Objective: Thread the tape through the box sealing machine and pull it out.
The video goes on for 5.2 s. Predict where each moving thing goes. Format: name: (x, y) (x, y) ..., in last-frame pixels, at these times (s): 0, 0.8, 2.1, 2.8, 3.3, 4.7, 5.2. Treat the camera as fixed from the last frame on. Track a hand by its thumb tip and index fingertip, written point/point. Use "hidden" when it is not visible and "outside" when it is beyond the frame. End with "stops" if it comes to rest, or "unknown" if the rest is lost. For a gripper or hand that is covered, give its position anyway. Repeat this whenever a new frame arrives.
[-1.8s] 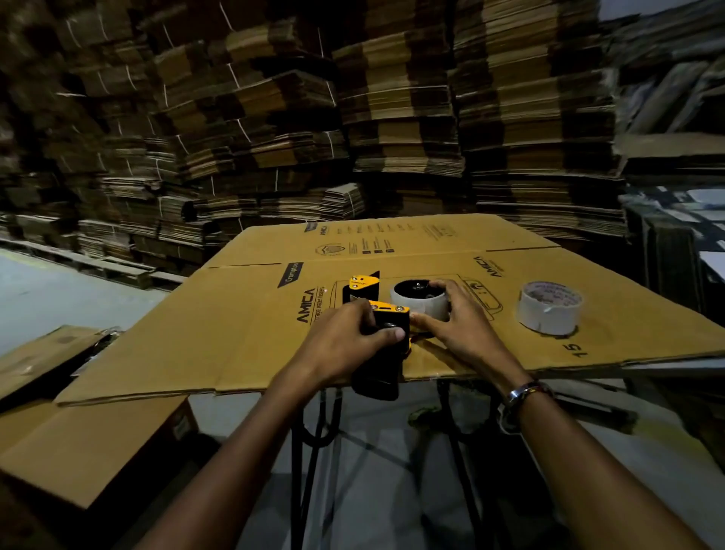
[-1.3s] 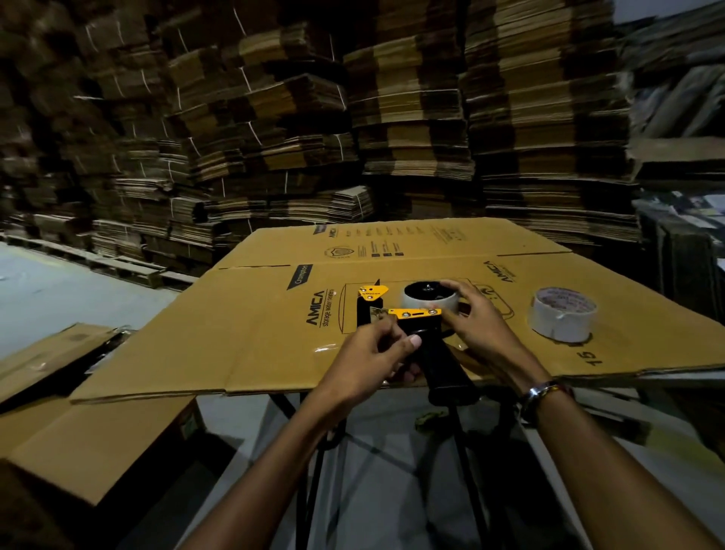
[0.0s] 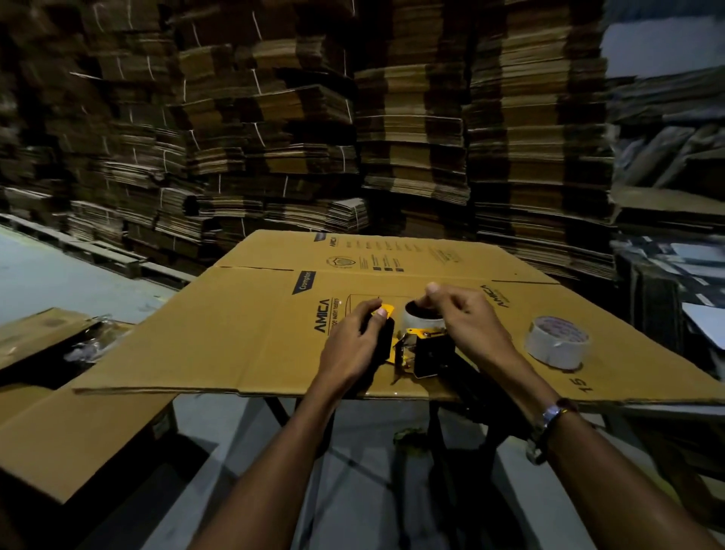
yellow and black tape dispenser with tape roll: (419, 340) (420, 339) (425, 333) (408, 330) (403, 330) (426, 334) (427, 332)
left hand: (382, 309)/(384, 300) (399, 339)/(393, 321) (420, 342)/(400, 314) (419, 358)/(393, 305) (411, 356)/(390, 304) (416, 357)/(387, 305) (417, 358)/(387, 307)
right hand: (431, 284)/(415, 302) (427, 310)/(421, 312) (451, 358)/(435, 301) (415, 338)/(420, 322) (413, 333)/(423, 323) (427, 378)/(423, 389) (426, 390)/(429, 405)

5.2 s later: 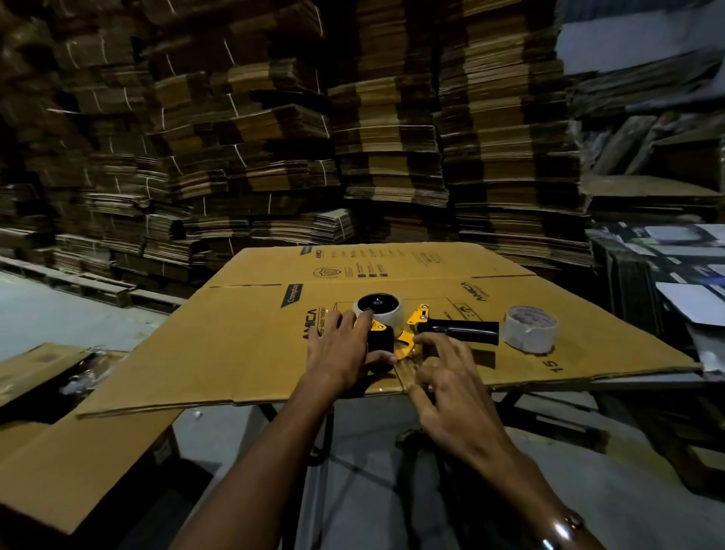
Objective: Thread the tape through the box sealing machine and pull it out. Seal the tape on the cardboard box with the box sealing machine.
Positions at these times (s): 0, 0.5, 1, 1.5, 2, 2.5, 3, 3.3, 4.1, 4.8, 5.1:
yellow and black tape dispenser with tape roll: (406, 330) (406, 328) (395, 329) (395, 329) (387, 334) (388, 331) (385, 333) (381, 334) (386, 327) (411, 247) (435, 235)
left hand: (399, 355)/(369, 310) (385, 341)/(367, 305) (382, 398)/(379, 387) (355, 386)/(357, 384) (328, 356)/(329, 362) (326, 341)/(325, 348) (327, 340)/(328, 344) (327, 340)/(328, 345) (331, 318)/(337, 321) (357, 245)/(361, 248) (374, 240)/(381, 239)
right hand: (406, 382)/(410, 397) (396, 382)/(403, 390) (380, 377)/(382, 378) (361, 372)/(370, 386) (413, 344)/(414, 308) (415, 354)/(399, 310) (410, 340)/(396, 314) (387, 343)/(395, 315) (402, 347)/(401, 345) (420, 266)/(423, 262) (448, 255)/(449, 247)

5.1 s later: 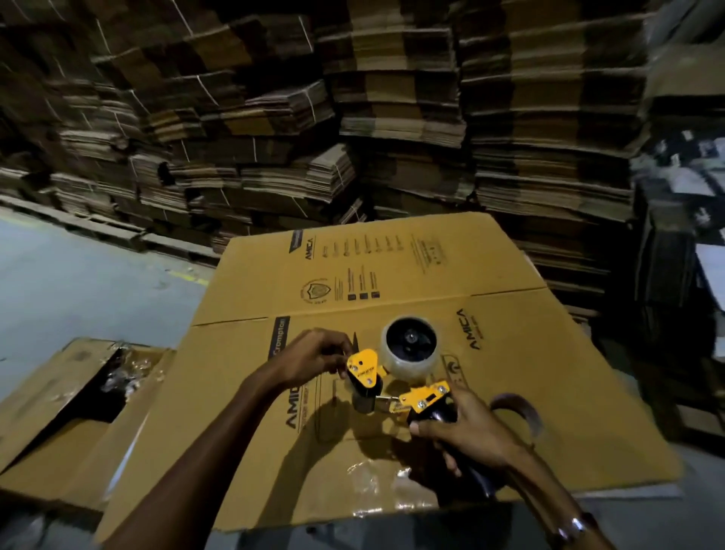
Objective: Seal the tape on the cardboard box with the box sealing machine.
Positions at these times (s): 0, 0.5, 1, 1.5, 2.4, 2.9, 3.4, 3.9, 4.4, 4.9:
yellow and black tape dispenser with tape roll: (406, 386) (409, 377) (373, 401) (341, 427) (347, 482) (439, 491) (450, 499) (446, 506) (450, 508) (455, 524)
left hand: (343, 360)/(350, 365) (352, 350)/(361, 362) (342, 362)/(344, 370) (315, 402)/(329, 395) (329, 422)/(345, 419) (394, 436)/(417, 434) (412, 460)/(429, 454) (417, 470)/(426, 423) (430, 471)/(428, 409) (430, 461)/(431, 407)
right hand: (416, 427)/(420, 399) (418, 429)/(424, 393) (378, 450)/(396, 411) (348, 484)/(363, 451) outside/(391, 492) outside/(481, 512) outside/(489, 522) outside/(491, 524) outside/(493, 528) outside/(504, 549)

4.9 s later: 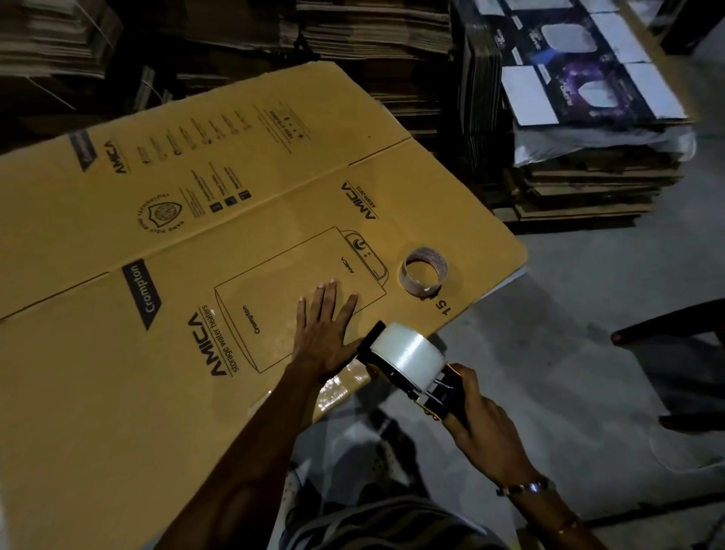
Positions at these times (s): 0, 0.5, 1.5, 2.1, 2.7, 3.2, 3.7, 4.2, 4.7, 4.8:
yellow and black tape dispenser with tape roll: (411, 370) (425, 380) (425, 380) (441, 388) (470, 439) (449, 420) (378, 390) (293, 343) (262, 310) (261, 304)
left hand: (371, 334)/(352, 289) (389, 356)/(374, 306) (381, 337)/(367, 300) (394, 355)/(367, 299) (395, 352)/(368, 298) (392, 345)/(382, 322) (360, 309)/(356, 332) (267, 303)/(272, 311) (217, 293)/(219, 279) (213, 283)/(219, 274)
right hand: (442, 414)/(450, 366) (449, 425)/(458, 379) (449, 424)/(458, 380) (463, 440)/(472, 384) (474, 477)/(473, 472) (464, 467)/(451, 470) (395, 443)/(398, 464) (315, 392)/(319, 372) (312, 329)/(313, 305) (312, 319)/(311, 294)

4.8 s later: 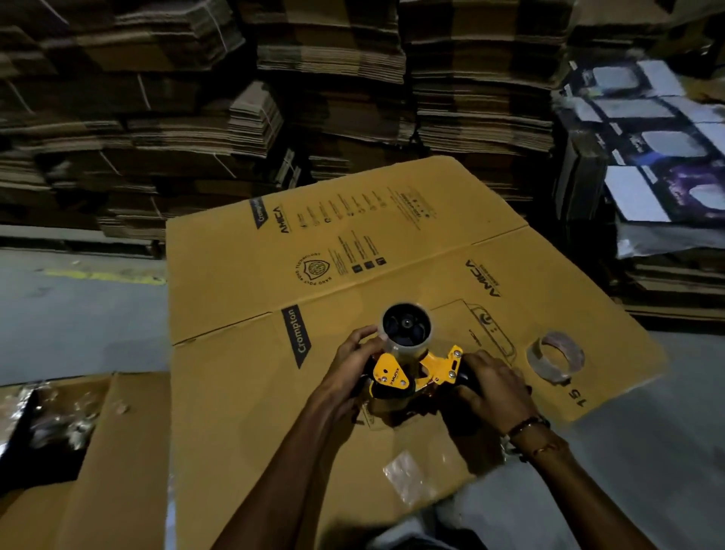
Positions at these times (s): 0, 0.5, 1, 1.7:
yellow and black tape dispenser with tape roll: (415, 363) (433, 322) (423, 301) (410, 294)
left hand: (384, 337)/(383, 329) (402, 309)/(403, 313) (393, 299)/(398, 317) (382, 294)/(385, 314)
right hand: (458, 385)/(455, 361) (474, 327)/(462, 307) (458, 297)/(444, 281) (443, 298)/(433, 284)

